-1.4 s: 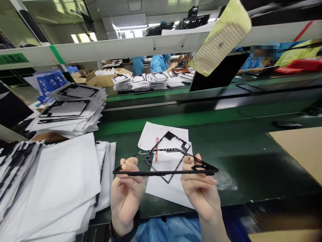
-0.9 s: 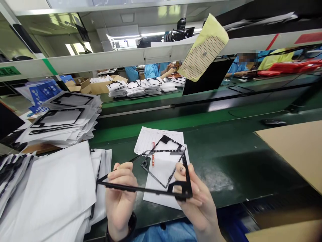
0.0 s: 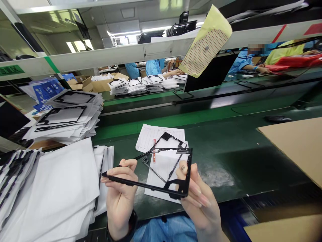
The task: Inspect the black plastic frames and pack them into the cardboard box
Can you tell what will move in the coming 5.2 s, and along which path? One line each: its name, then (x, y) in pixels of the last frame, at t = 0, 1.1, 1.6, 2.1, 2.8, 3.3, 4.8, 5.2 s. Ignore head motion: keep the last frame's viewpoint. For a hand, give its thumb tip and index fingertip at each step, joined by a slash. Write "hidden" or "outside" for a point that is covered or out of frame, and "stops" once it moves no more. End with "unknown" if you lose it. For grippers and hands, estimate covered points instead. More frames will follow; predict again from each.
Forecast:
black plastic frame: (155, 171) (163, 169) (165, 173) (151, 184) (175, 181) (173, 188) (174, 198) (172, 195)
left hand: (126, 161)/(118, 167) (145, 163)/(149, 154) (102, 218)/(146, 169) (119, 205)/(153, 171) (121, 196)/(123, 202) (116, 198)/(122, 201) (149, 217)/(130, 197) (131, 209)/(125, 196)
right hand: (189, 163)/(183, 171) (183, 202)/(168, 192) (177, 166)/(171, 169) unknown

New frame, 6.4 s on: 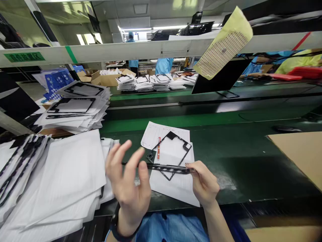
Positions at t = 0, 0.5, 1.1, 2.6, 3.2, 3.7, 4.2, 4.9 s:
black plastic frame: (161, 168) (166, 189) (166, 190) (154, 192) (167, 152) (180, 154) (175, 156) (141, 167)
left hand: (143, 164)/(144, 150) (168, 206)/(164, 182) (191, 202)/(165, 177) (75, 180)/(107, 172) (146, 152)/(146, 156) (141, 150)/(140, 153) (139, 160)/(134, 159) (143, 186)/(153, 174)
right hand: (191, 168)/(185, 167) (200, 179)/(194, 176) (199, 181)/(192, 178) (224, 233)/(198, 214) (205, 146)/(197, 148) (283, 187)/(218, 148) (268, 177)/(211, 147) (187, 142)/(172, 144)

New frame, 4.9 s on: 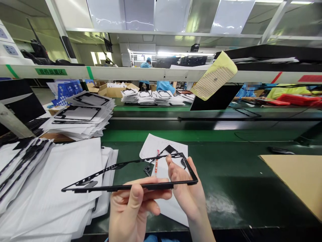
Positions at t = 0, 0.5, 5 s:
black plastic frame: (141, 173) (150, 175) hidden
left hand: (146, 184)/(153, 178) (152, 184)/(162, 187) unknown

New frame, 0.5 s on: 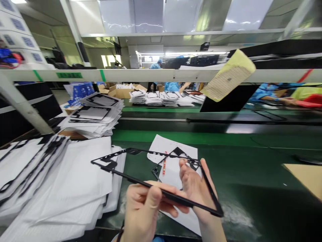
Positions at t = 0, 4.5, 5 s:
black plastic frame: (160, 176) hidden (100, 165)

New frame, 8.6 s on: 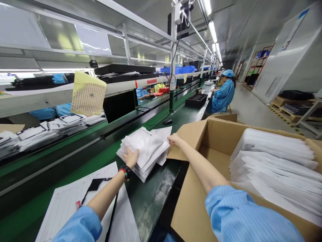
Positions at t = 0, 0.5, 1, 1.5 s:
stack of frames in white foam sleeves: (142, 151) (137, 144) (142, 151) (138, 149)
single white foam sleeve: (163, 142) (167, 111) (145, 137) (138, 140)
left hand: (137, 149)/(130, 147) (132, 147)/(127, 145) (136, 148)/(132, 146) (138, 153)/(134, 153)
right hand: (166, 127)/(167, 127) (171, 98)/(172, 98) (121, 127)/(122, 125) (209, 139)/(208, 132)

